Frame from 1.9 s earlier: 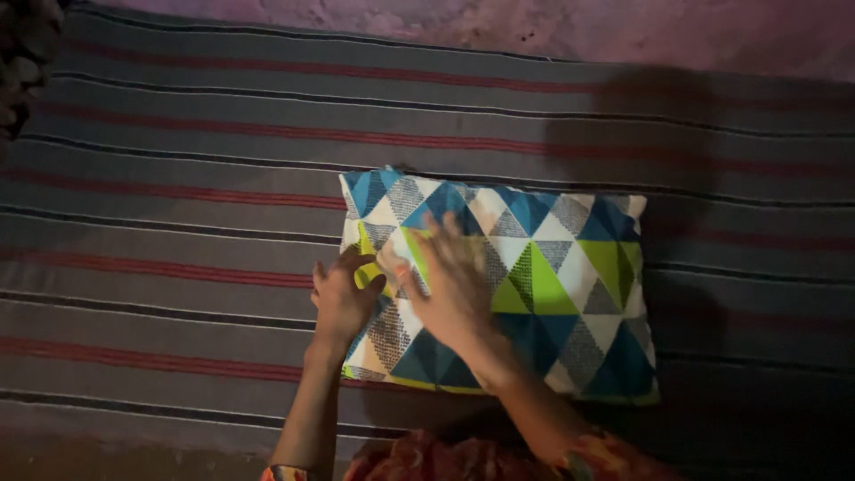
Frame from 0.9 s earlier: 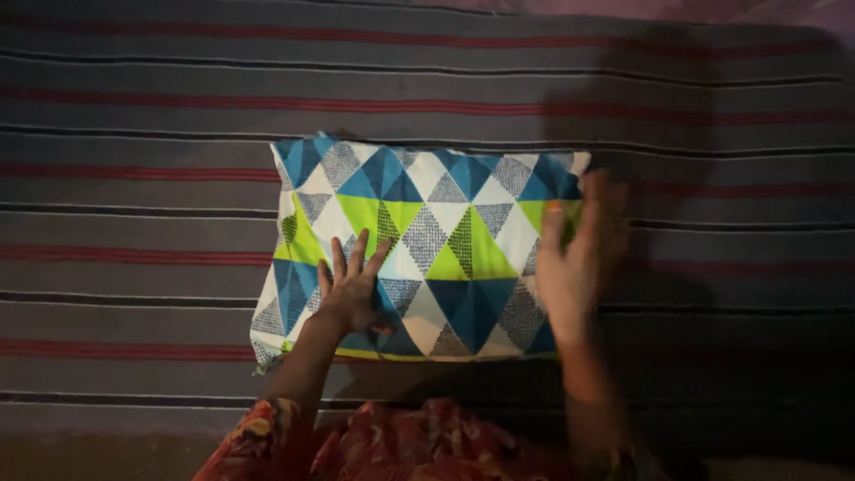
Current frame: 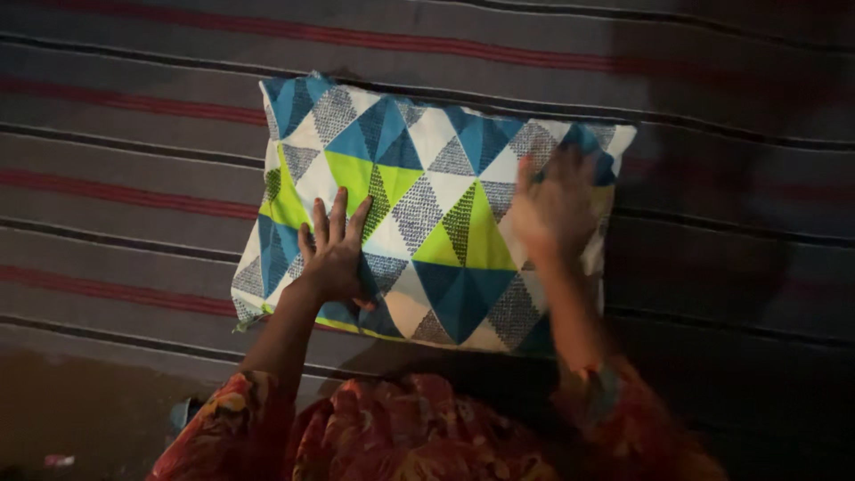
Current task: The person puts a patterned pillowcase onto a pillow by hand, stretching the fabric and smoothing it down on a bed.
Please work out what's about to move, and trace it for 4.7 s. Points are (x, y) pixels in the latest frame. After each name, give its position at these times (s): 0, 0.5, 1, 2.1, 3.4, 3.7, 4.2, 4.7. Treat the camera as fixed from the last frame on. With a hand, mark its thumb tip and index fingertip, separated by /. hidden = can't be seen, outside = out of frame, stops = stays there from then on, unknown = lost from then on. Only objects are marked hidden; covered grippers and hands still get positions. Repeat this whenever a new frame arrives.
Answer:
left hand: (371, 312)/(368, 199) (369, 312)/(368, 201) (366, 304)/(365, 195) (330, 91)/(309, 58) (391, 155)/(388, 147) (394, 175)/(385, 140) (431, 247)/(426, 200) (390, 235)/(370, 195)
right hand: (527, 162)/(568, 148) (521, 129)/(542, 122) (461, 134)/(493, 118) (316, 107)/(342, 58) (492, 65)/(518, 38) (527, 120)/(557, 109) (465, 216)/(490, 179) (409, 240)/(433, 209)

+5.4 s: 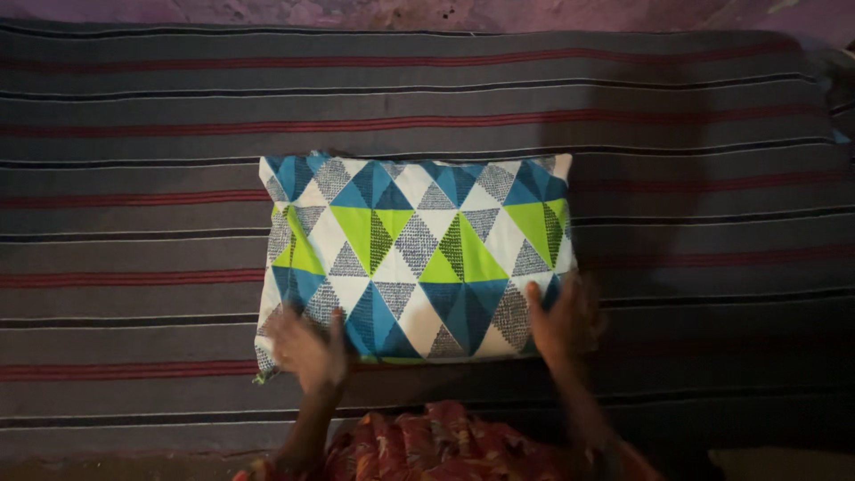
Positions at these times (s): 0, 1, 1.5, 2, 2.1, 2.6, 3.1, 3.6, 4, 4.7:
pillow in a blue, green and white triangle-patterned case: (421, 257) (447, 247) (442, 223) (450, 189) (463, 191) (405, 255) (421, 258) stops
left hand: (338, 315)/(285, 307) (213, 213)/(231, 214) (210, 192)/(223, 185) (107, 84)/(125, 79) (115, 137)/(131, 139) (323, 335)/(280, 318) (412, 288)/(391, 243) (375, 251)/(339, 212) (377, 246)/(338, 206) (329, 217)/(307, 195)
right hand: (532, 283)/(572, 267) (692, 193)/(670, 201) (674, 157)/(694, 156) (806, 61)/(845, 64) (825, 101)/(850, 116) (585, 322)/(599, 319) (456, 255)/(469, 233) (506, 189)/(525, 179) (467, 168)/(491, 153) (363, 168)/(382, 127)

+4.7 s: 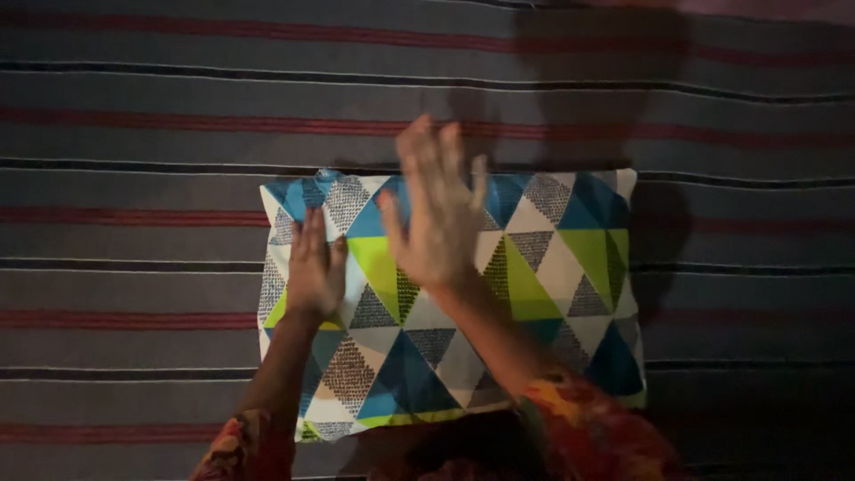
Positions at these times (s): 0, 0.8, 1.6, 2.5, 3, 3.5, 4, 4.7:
left hand: (343, 238)/(316, 209) (265, 162)/(281, 164) (264, 289)/(281, 296) (261, 424)/(254, 413) (388, 330)/(371, 288) (455, 263)/(439, 227) (461, 223)/(437, 183) (402, 191)/(377, 164)
right hand: (390, 201)/(414, 149) (323, 195)/(338, 151) (316, 273)/(322, 235) (333, 400)/(311, 363) (474, 305)/(489, 257) (566, 243)/(603, 203) (609, 173)/(645, 138) (501, 158)/(519, 149)

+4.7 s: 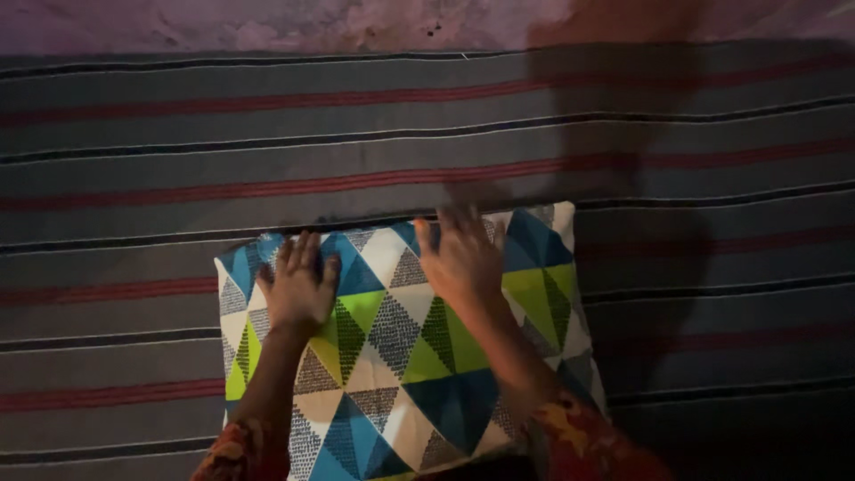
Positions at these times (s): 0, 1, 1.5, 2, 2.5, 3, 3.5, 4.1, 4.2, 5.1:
pillow in a blue, green and white triangle-patterned case: (406, 349) (406, 349) (406, 349) (406, 349) (406, 349) (385, 335) (398, 370) (245, 315) (107, 303) outside
left hand: (334, 259)/(312, 232) (241, 242)/(240, 248) (218, 279)/(189, 277) (245, 408)/(219, 413) (211, 451)/(205, 462) (248, 426)/(286, 413) (292, 428)/(281, 401) outside outside outside
right hand: (420, 225)/(443, 211) (498, 201)/(522, 175) (516, 251)/(549, 219) (503, 338)/(525, 297) (511, 396)/(532, 360) (553, 325)/(582, 312) (546, 337)/(533, 334) (400, 338)/(421, 333) (318, 378)/(343, 365) (74, 284)/(153, 261)

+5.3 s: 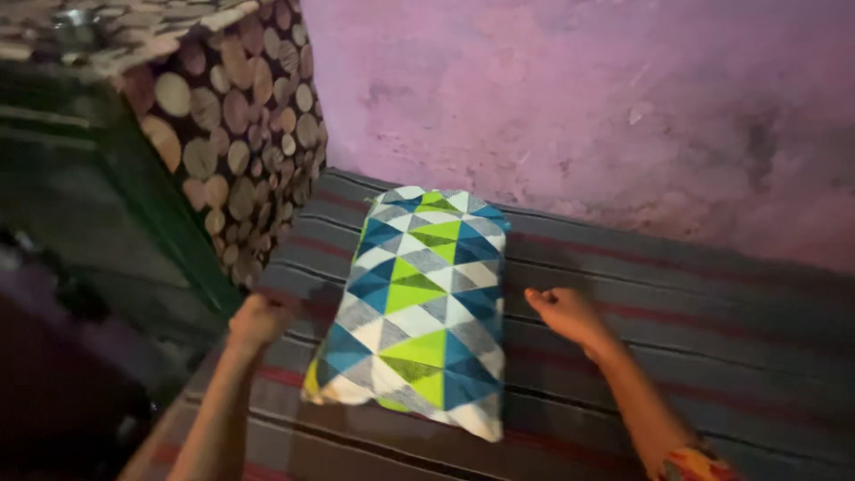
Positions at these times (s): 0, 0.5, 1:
pillow in a blue, green and white triangle-patterned case: (421, 297) (421, 297) (450, 270)
left hand: (300, 301)/(296, 302) (365, 251)/(359, 261) (404, 253)/(403, 267)
right hand: (530, 292)/(545, 313) (517, 259)/(538, 277) (505, 241)/(510, 262)

